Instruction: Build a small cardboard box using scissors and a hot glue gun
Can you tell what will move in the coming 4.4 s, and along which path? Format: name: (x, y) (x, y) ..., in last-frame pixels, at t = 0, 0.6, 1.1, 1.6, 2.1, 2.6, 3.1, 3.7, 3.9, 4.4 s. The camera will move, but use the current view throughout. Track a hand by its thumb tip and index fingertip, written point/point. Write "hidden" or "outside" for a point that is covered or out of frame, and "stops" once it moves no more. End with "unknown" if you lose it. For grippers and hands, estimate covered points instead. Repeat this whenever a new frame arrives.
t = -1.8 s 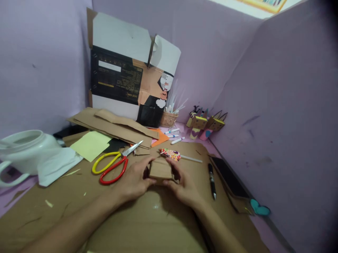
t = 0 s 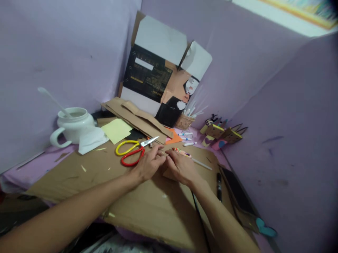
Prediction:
small brown cardboard box: (168, 171) (165, 165) (171, 161) (170, 149) (172, 151) (171, 158) (172, 161) (173, 159) (170, 162) (170, 161)
left hand: (164, 157)/(165, 148) (162, 141)/(167, 146) (169, 142)/(171, 141) (171, 140)/(171, 138) (175, 160)/(174, 142) (170, 166)/(170, 154) (165, 169)/(169, 151) (173, 152)/(170, 154) (169, 153)/(166, 157) (160, 143)/(158, 146)

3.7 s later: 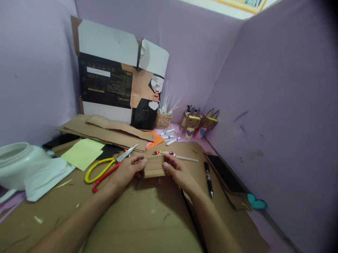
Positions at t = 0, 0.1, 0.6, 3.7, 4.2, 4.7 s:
L-shaped yellow paper sheet: (83, 153) (83, 153) (83, 153) (83, 153) (105, 153) (137, 153)
left hand: (149, 160)/(149, 162) (147, 162)/(147, 167) (133, 155)/(133, 159) unknown
right hand: (161, 164)/(159, 155) (161, 164)/(158, 161) (179, 154)/(178, 166) (180, 159)/(173, 145) (179, 161)/(172, 150) (170, 167)/(149, 164)

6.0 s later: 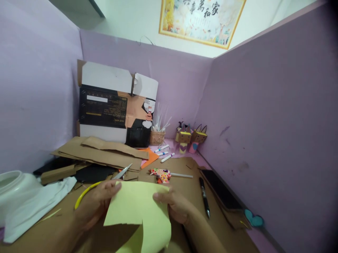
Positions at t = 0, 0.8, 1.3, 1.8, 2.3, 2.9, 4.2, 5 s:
L-shaped yellow paper sheet: (148, 204) (146, 169) (145, 176) (147, 174) (148, 172) (150, 178) (151, 178) (152, 181)
left hand: (125, 186)/(129, 189) (116, 179)/(116, 172) (120, 182)/(121, 173) (142, 176)/(136, 186) unknown
right hand: (153, 199)/(146, 193) (187, 162)/(167, 160) (168, 184)/(158, 173) (161, 178)/(160, 173) (155, 176)/(160, 172) (154, 184)/(160, 182) (154, 190)/(159, 188) (155, 194)/(154, 185)

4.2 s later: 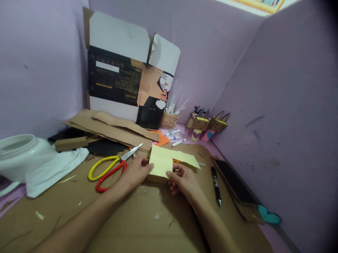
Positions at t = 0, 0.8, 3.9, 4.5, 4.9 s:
L-shaped yellow paper sheet: (162, 160) (165, 163) hidden hidden (156, 150)
left hand: (153, 164)/(152, 167) (156, 170)/(154, 153) unknown

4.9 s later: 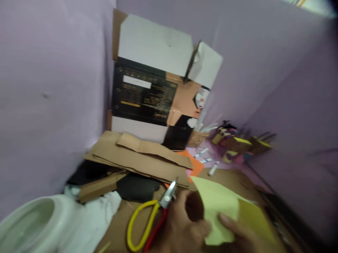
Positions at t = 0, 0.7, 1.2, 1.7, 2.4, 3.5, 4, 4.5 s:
small brown cardboard box: hidden hidden hidden hidden hidden (228, 249) outside outside
L-shaped yellow paper sheet: (219, 204) (260, 241) (246, 250) (244, 248) (250, 250) (251, 233) (257, 239) (241, 224)
left hand: (219, 227)/(210, 201) (247, 246)/(233, 237) (247, 233)/(225, 216) (244, 237)/(218, 219) (254, 241)/(226, 225) outside/(237, 215) outside/(231, 208) (248, 245)/(221, 205)

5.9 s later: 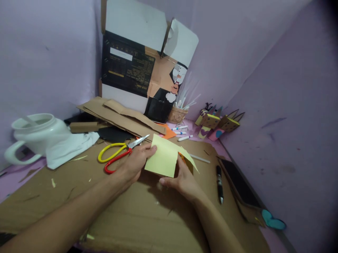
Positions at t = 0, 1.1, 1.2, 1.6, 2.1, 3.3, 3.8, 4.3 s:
small brown cardboard box: (158, 174) (157, 172) (156, 173) (159, 172) (158, 174) (163, 168) (163, 168) (164, 165)
L-shaped yellow paper sheet: (164, 155) (161, 148) (162, 150) (163, 151) (163, 155) (168, 152) stops
left hand: (160, 147)/(163, 145) (156, 145)/(160, 142) (160, 148)/(162, 146) (160, 149)/(160, 146) (162, 154)/(160, 155) (164, 154)/(165, 157) (163, 155)/(159, 161) (154, 144)/(155, 148)
right hand: (159, 181)/(164, 151) (162, 177)/(164, 153) (160, 176)/(162, 152) (162, 181)/(165, 152) (165, 164)/(162, 157) (171, 157)/(164, 157) (170, 157)/(165, 155) (179, 153)/(172, 152)

